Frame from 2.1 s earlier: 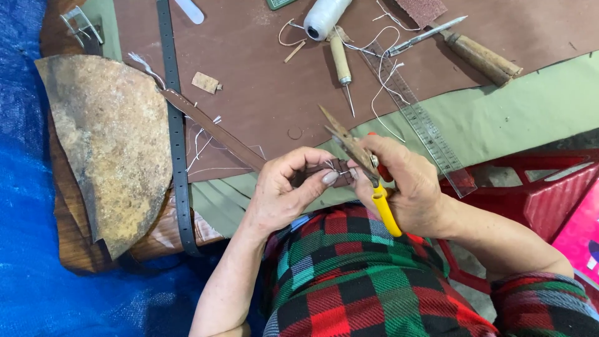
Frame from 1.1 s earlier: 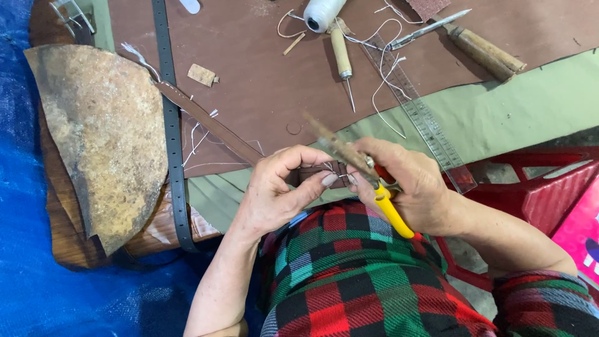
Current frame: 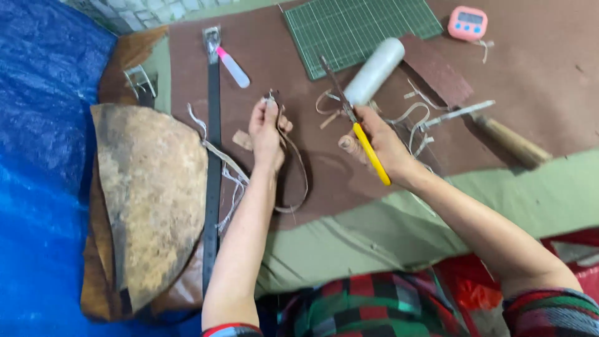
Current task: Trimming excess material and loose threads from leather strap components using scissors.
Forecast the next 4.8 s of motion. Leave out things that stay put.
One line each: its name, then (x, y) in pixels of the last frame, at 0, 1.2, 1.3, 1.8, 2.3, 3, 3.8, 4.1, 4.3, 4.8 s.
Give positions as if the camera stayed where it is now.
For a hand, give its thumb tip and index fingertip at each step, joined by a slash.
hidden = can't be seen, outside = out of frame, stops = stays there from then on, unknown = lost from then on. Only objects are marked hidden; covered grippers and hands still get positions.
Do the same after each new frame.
scissors with yellow and red handles: (354, 120) (344, 51) (345, 50) (317, 75) (313, 81) (314, 82) (315, 84) (313, 83) (319, 92) (312, 81)
brown leather strap with white stitching: (292, 209) (294, 178) (294, 176) (288, 183) stops
left hand: (272, 102)/(275, 103) (316, 91)/(313, 81) (316, 90)/(314, 81) (270, 76)/(265, 67) (269, 77)/(264, 70) (271, 78)/(266, 70) (274, 78)/(271, 70) (277, 78)/(274, 72) stops
right hand: (343, 139)/(348, 118) (324, 79)/(326, 51) (324, 78)/(325, 51) (315, 75)/(306, 91) (329, 51)/(323, 127) (325, 54)/(327, 124) (319, 66)/(326, 117) (315, 71)/(321, 116) (325, 88)/(320, 115) (318, 67)/(319, 113)

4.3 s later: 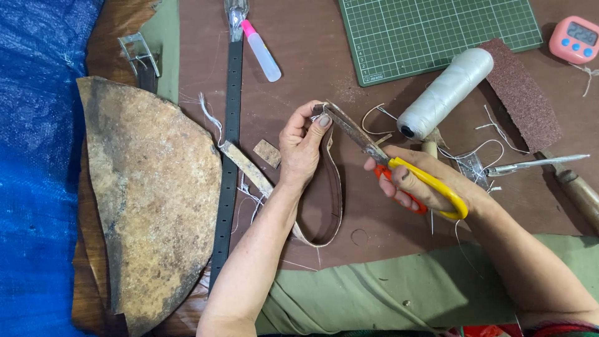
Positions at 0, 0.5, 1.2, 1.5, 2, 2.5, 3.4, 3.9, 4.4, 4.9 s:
scissors with yellow and red handles: (382, 156) (384, 156) (389, 156) (392, 155) (388, 158) (388, 159) (383, 159) (394, 146) (384, 159) (379, 165)
left hand: (324, 115)/(321, 105) (328, 118)/(325, 108) (314, 114)/(311, 102) (322, 117)/(318, 106) (326, 116)/(318, 103) (325, 118)/(320, 107) (331, 121)/(323, 110) (342, 126)/(338, 115) (325, 119)/(316, 107) (324, 118)/(316, 106)
right hand: (396, 163)/(374, 177) (404, 154)/(380, 189) (404, 164)/(384, 184) (409, 151)/(375, 174) (413, 143)/(385, 190) (399, 146)/(386, 202) (387, 165)/(377, 188) (390, 152)/(385, 169) (392, 160)/(378, 191) (390, 165)/(376, 200)

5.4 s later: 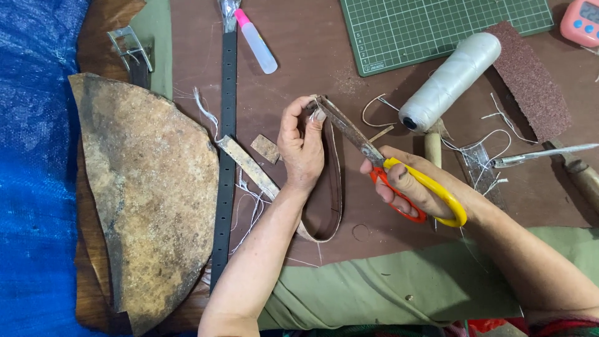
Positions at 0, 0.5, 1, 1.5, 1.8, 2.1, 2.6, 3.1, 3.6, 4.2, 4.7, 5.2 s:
scissors with yellow and red handles: (379, 159) (379, 158) (379, 159) (379, 159) (379, 160) (380, 160) (391, 155) (398, 147) (385, 160) (383, 162) (387, 161) (390, 161)
left hand: (321, 110)/(312, 97) (323, 110)/(313, 98) (320, 110)/(312, 97) (320, 112)/(311, 99) (321, 112)/(312, 98) (326, 112)/(316, 99) (351, 130)/(351, 120) (346, 125)/(342, 114) (328, 113)/(319, 101) (324, 113)/(315, 99) (322, 114)/(314, 103) (328, 120)/(324, 110)
right hand: (389, 158)/(376, 193) (387, 161)/(377, 191) (388, 165)/(374, 186) (387, 160)/(376, 190) (389, 162)/(375, 189) (381, 177)/(372, 172) (389, 186)/(386, 160) (412, 149)/(384, 163) (395, 167)/(376, 184) (396, 170)/(372, 180) (397, 170)/(375, 183) (389, 180)/(379, 174)

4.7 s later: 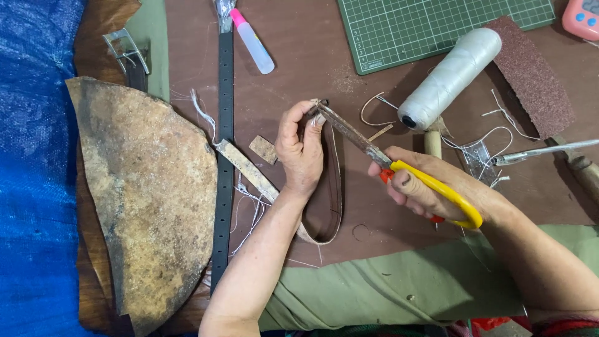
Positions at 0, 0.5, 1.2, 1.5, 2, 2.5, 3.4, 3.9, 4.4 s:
scissors with yellow and red handles: (386, 160) (392, 161) (392, 155) (416, 123) (433, 117) (383, 151) (407, 149) stops
left hand: (320, 113)/(311, 102) (326, 120)/(322, 109) (334, 126)/(336, 118) (336, 120)/(331, 107) (360, 136)/(358, 126) (356, 131)/(350, 116) (379, 151)/(382, 136) (385, 153)/(390, 141) (387, 151)/(385, 141)
right hand: (396, 169)/(374, 182) (388, 179)/(378, 173) (381, 177)/(377, 180) (406, 141)/(397, 136) (397, 150)/(419, 101) (383, 175)/(387, 149) (393, 150)/(391, 140) (402, 150)/(400, 148) (403, 141)/(399, 141)

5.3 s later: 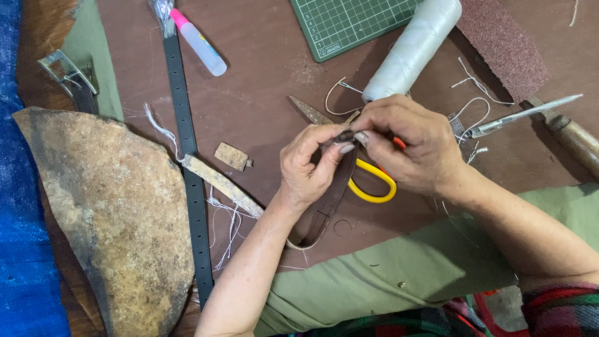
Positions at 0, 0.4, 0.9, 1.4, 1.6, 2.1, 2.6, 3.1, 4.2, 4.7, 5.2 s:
scissors with yellow and red handles: (348, 150) (348, 150) (348, 150) (348, 150) (348, 150) (348, 150) (342, 142) (337, 111) (316, 149) (316, 164) (320, 171)
left hand: (347, 140)/(344, 130) (347, 142)/(348, 130) (339, 139)/(343, 128) (329, 130)/(335, 120) (335, 133)/(338, 124) (291, 111)/(283, 105) (290, 110)/(282, 102) (294, 113)/(287, 98) (299, 113)/(279, 101) (290, 110)/(290, 108) (283, 112)/(288, 111)
right hand: (359, 134)/(355, 123) (367, 129)/(360, 129) (370, 131)/(362, 123) (366, 126)/(356, 113) (363, 130)/(355, 117) (355, 143)/(353, 134) (364, 164)/(372, 155) (383, 132)/(383, 105) (345, 144)/(337, 138) (360, 162)/(341, 157) (363, 171)/(352, 170)

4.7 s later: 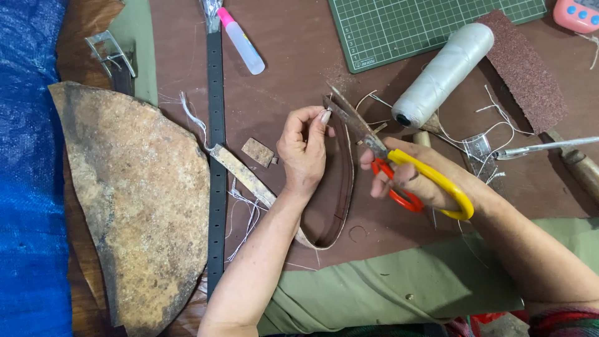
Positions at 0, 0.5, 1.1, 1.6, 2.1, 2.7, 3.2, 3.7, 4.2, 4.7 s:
scissors with yellow and red handles: (382, 151) (380, 160) (382, 158) (386, 153) (387, 152) (390, 154) (388, 149) (398, 130) (391, 132) (382, 147)
left hand: (322, 112)/(322, 110) (315, 113)/(321, 113) (323, 118)/(325, 116) (330, 120)/(332, 118) (330, 121)/(334, 122) (332, 121)/(337, 123) (336, 119)/(340, 124) (320, 116)/(318, 97) (322, 116)/(333, 114) (348, 125)/(348, 105)
right hand: (391, 166)/(366, 161) (392, 175)/(375, 176) (382, 175)/(374, 176) (377, 163)/(372, 176) (370, 170)/(372, 166) (357, 186)/(371, 152) (365, 176)/(371, 156) (380, 155)/(386, 137) (371, 159)/(380, 137) (366, 165)/(367, 138)

